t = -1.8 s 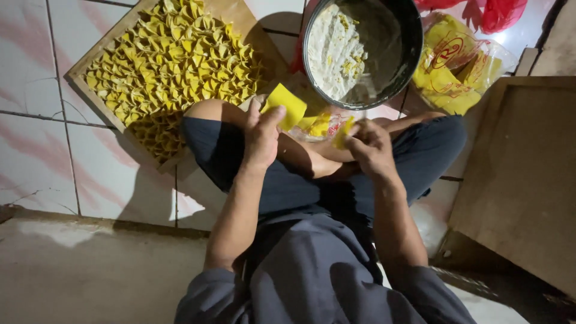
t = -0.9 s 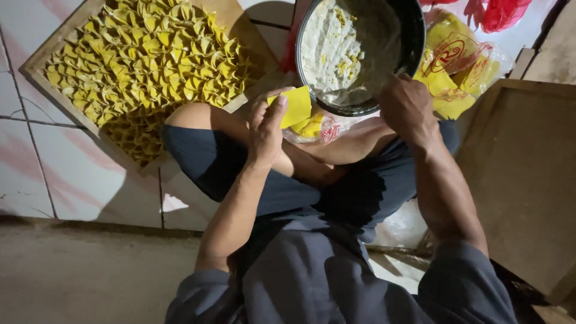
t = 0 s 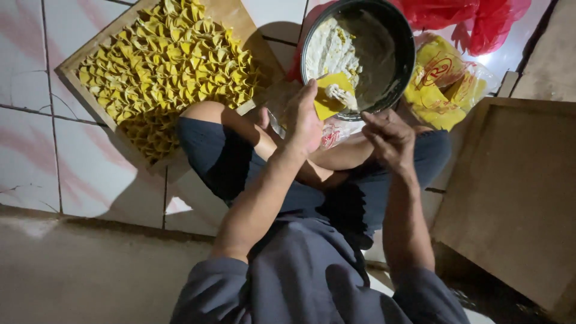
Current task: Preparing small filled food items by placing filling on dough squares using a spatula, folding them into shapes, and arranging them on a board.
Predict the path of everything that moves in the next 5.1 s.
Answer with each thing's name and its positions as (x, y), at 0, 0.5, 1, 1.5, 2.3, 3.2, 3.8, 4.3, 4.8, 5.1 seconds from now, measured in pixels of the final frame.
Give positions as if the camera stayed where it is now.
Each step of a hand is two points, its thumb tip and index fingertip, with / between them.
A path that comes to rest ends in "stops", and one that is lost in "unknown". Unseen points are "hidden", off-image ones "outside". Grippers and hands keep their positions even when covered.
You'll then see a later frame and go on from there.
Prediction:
metal fork: (356, 108) (385, 106) (404, 112) (390, 121) (388, 115) (376, 104) (379, 99) (383, 97) (380, 98) (393, 96)
yellow dough square: (332, 95) (329, 98) (354, 124) (361, 133) (350, 141) (351, 139) (227, 34) (214, 5) (212, 11) hidden
left hand: (314, 74)/(326, 79) (310, 79)/(317, 84) (350, 131)/(351, 123) (355, 135)/(355, 132) (344, 139)/(348, 138) (345, 143)/(348, 143) (230, 32)/(232, 49) (209, 15)/(215, 1) (210, 14)/outside (247, 53)/(252, 56)
right hand: (362, 128)/(364, 114) (375, 127)/(379, 111) (372, 126)/(381, 121) (360, 137)/(367, 130) (352, 138)/(370, 115) (356, 131)/(360, 131) (365, 123)/(364, 128) (368, 121)/(371, 129) (366, 120)/(371, 133) (374, 122)/(382, 138)

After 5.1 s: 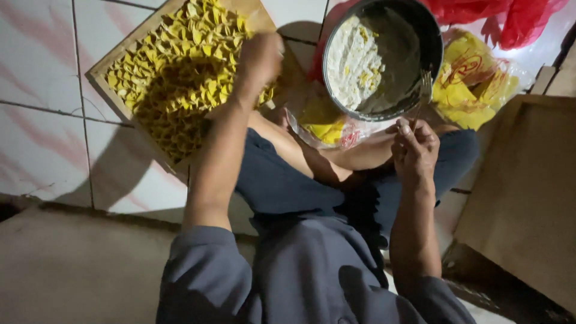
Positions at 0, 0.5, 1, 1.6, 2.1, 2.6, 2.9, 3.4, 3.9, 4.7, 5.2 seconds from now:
metal fork: (422, 99) (433, 110) (433, 112) (405, 101) (381, 97) (390, 101) (385, 107) (399, 112) (396, 101) (429, 106) (425, 112)
yellow dough square: hidden hidden (340, 135) (327, 124) (327, 109) (326, 96) (351, 93) (346, 85) (361, 105) (385, 120) (382, 130)
left hand: (270, 55)/(274, 59) (332, 116)/(321, 114) (333, 135)/(330, 137) (326, 113)/(319, 113) (314, 92)/(313, 100) (316, 82)/(319, 81) (331, 79)/(338, 83) (328, 72)/(334, 69) (351, 85)/(352, 96) (377, 133)/(374, 117) (375, 132)/(376, 132)
right hand: (402, 126)/(410, 142) (414, 133)/(413, 135) (418, 136)/(414, 130) (409, 111)/(411, 107) (403, 109)/(404, 112) (403, 110)/(395, 99) (391, 125)/(393, 121) (400, 132)/(400, 118) (400, 122)/(400, 113) (395, 123)/(401, 116) (384, 131)/(396, 118)

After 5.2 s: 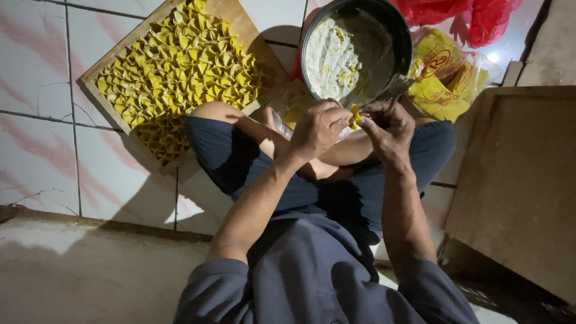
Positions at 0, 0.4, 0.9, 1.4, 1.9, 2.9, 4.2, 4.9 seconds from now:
metal fork: (392, 97) (384, 95) (384, 93) (382, 92) (384, 89) (380, 87) (392, 93) (382, 81)
yellow dough square: (355, 117) (349, 120) (348, 121) (344, 119) (250, 54) outside hidden hidden
left hand: (348, 119)/(349, 120) (344, 122)/(346, 124) (343, 123)/(351, 108) (337, 122)/(345, 120) (244, 44)/(252, 52) (209, 3)/outside (313, 121)/(306, 120) (285, 97)/(291, 97)
right hand: (356, 118)/(367, 105) (353, 120)/(372, 95) (359, 121)/(377, 92) (360, 118)/(375, 92) (362, 110)/(376, 90) (363, 105)/(371, 89) (376, 117)/(381, 102) (384, 103)/(378, 89)

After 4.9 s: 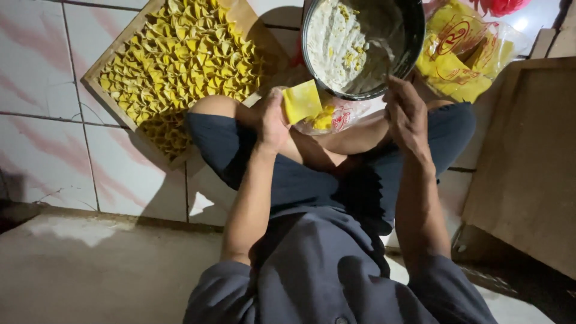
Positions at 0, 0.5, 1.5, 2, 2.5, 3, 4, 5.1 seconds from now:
metal fork: (389, 67) (372, 73) (359, 78) (357, 82) (354, 105) (403, 86) (396, 103) (387, 86)
yellow dough square: (302, 102) (302, 82) (317, 72) (324, 70) (334, 88) (331, 92) (362, 111) (356, 122)
left hand: (286, 90)/(292, 89) (288, 69)/(294, 72) (301, 60)/(306, 63) (298, 62)/(308, 60) (313, 72)/(321, 69) (313, 73)/(321, 76) (354, 118)/(354, 112) (351, 123)/(364, 114)
right hand: (392, 91)/(384, 77) (369, 87)/(367, 85) (372, 101)/(369, 86) (371, 113)/(371, 99) (372, 123)/(365, 112) (391, 109)/(394, 101) (368, 114)/(380, 115) (362, 116)/(381, 84)

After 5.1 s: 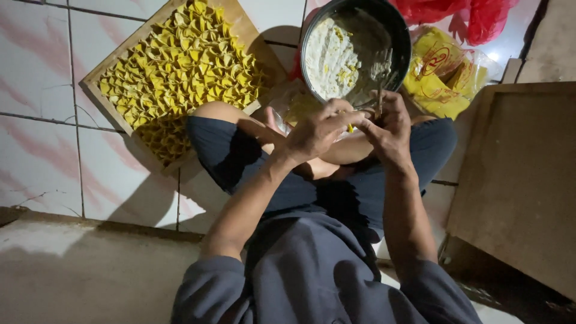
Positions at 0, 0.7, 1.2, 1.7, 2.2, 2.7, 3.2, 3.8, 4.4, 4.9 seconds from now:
metal fork: (380, 92) (364, 87) (361, 87) (357, 92) (371, 71) (374, 79) (376, 83) (387, 68) (395, 84) (350, 99)
yellow dough square: (351, 124) (339, 107) (343, 114) (339, 116) (238, 19) outside outside hidden hidden hidden
left hand: (347, 125)/(359, 116) (335, 110)/(338, 106) (336, 116)/(344, 115) (332, 117)/(338, 119) (233, 20)/(235, 32) outside (210, 2)/outside (283, 86)/(285, 86) (309, 118)/(307, 120) (327, 122)/(327, 119)
right hand: (357, 119)/(374, 91) (354, 115)/(357, 105) (350, 114)/(353, 115) (348, 116)/(350, 113) (361, 94)/(365, 107) (363, 96)/(359, 103) (365, 101)/(364, 102) (378, 91)/(372, 89) (386, 104)/(380, 100) (333, 123)/(344, 120)

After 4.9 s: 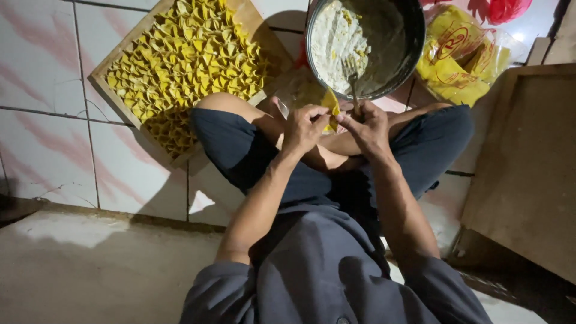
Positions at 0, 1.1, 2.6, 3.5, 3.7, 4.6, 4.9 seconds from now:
metal fork: (354, 87) (382, 66) (353, 85) (382, 73) (375, 75) (386, 83) (387, 78)
yellow dough square: (330, 106) (295, 81) (332, 71) (333, 80) (342, 93) (359, 97) (357, 102)
left hand: (330, 112)/(330, 109) (284, 65)/(290, 70) (306, 57)/(317, 59) (320, 66)/(330, 73) (333, 73)/(339, 79) (352, 100)/(353, 101) (351, 103)/(355, 99)
right hand: (336, 113)/(348, 110) (378, 85)/(378, 85) (362, 108)/(363, 94) (367, 96)/(372, 89) (351, 97)/(360, 91) (358, 100)/(367, 97) (361, 100)/(378, 94)

